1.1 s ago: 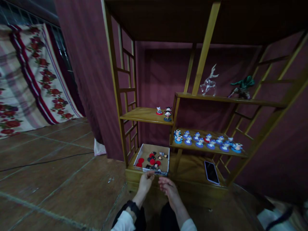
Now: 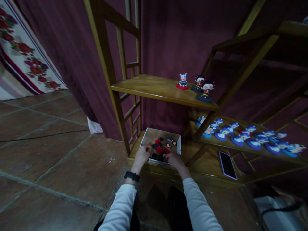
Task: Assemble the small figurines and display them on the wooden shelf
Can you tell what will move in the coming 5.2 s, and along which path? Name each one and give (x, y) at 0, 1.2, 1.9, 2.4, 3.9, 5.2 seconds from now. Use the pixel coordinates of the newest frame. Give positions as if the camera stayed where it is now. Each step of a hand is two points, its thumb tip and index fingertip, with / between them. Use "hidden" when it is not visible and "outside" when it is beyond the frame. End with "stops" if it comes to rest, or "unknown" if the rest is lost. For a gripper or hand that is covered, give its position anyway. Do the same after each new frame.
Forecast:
black-haired doll figurine: (160, 158) (161, 146) (167, 147) (171, 143) (164, 142) (161, 143)
left hand: (151, 150)/(152, 149) (161, 149)/(159, 144) (159, 156)/(158, 154) (162, 152)/(162, 149) (160, 143)/(159, 144) (160, 144)/(159, 146)
right hand: (168, 159)/(164, 160) (163, 147)/(161, 145) (171, 142)/(171, 141) (172, 142)/(171, 140) (163, 144)/(163, 139) (163, 145)/(162, 142)

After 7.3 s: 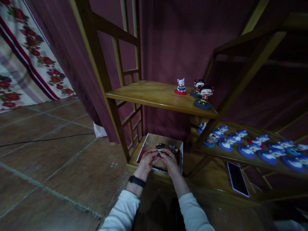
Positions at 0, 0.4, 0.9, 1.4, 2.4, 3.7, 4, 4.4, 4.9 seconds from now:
black-haired doll figurine: (160, 150) (159, 152) (156, 181) (159, 215) (164, 202) (160, 208) (161, 208) (157, 199) (161, 201)
round black base: (159, 155) (158, 159) (157, 188) (163, 227) hidden (156, 201) (156, 200) (158, 208) (160, 212)
left hand: (158, 153)/(157, 150) (158, 156)/(156, 154) (156, 184)/(154, 182) unknown
right hand: (162, 153)/(161, 151) (160, 157)/(160, 155) (162, 192)/(162, 183) (174, 227)/(171, 210) (164, 215)/(163, 206) (161, 228)/(161, 204) (162, 225)/(162, 204) (164, 214)/(163, 200) (163, 212)/(163, 206)

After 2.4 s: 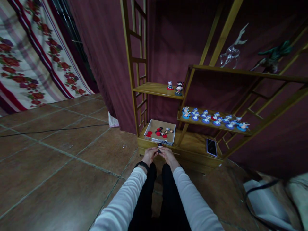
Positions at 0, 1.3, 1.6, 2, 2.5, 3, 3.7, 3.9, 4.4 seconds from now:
round black base: hidden (156, 145) (156, 144) (157, 149) (158, 151) stops

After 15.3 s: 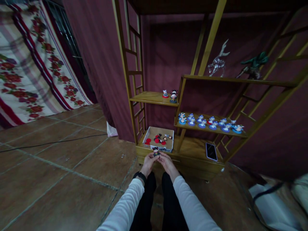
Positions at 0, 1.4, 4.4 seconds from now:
black-haired doll figurine: (155, 151) (154, 153) (140, 92)
round black base: (156, 155) (153, 157) (140, 97)
right hand: (160, 156)/(160, 152) (158, 157)/(156, 155) (137, 97)/(142, 96)

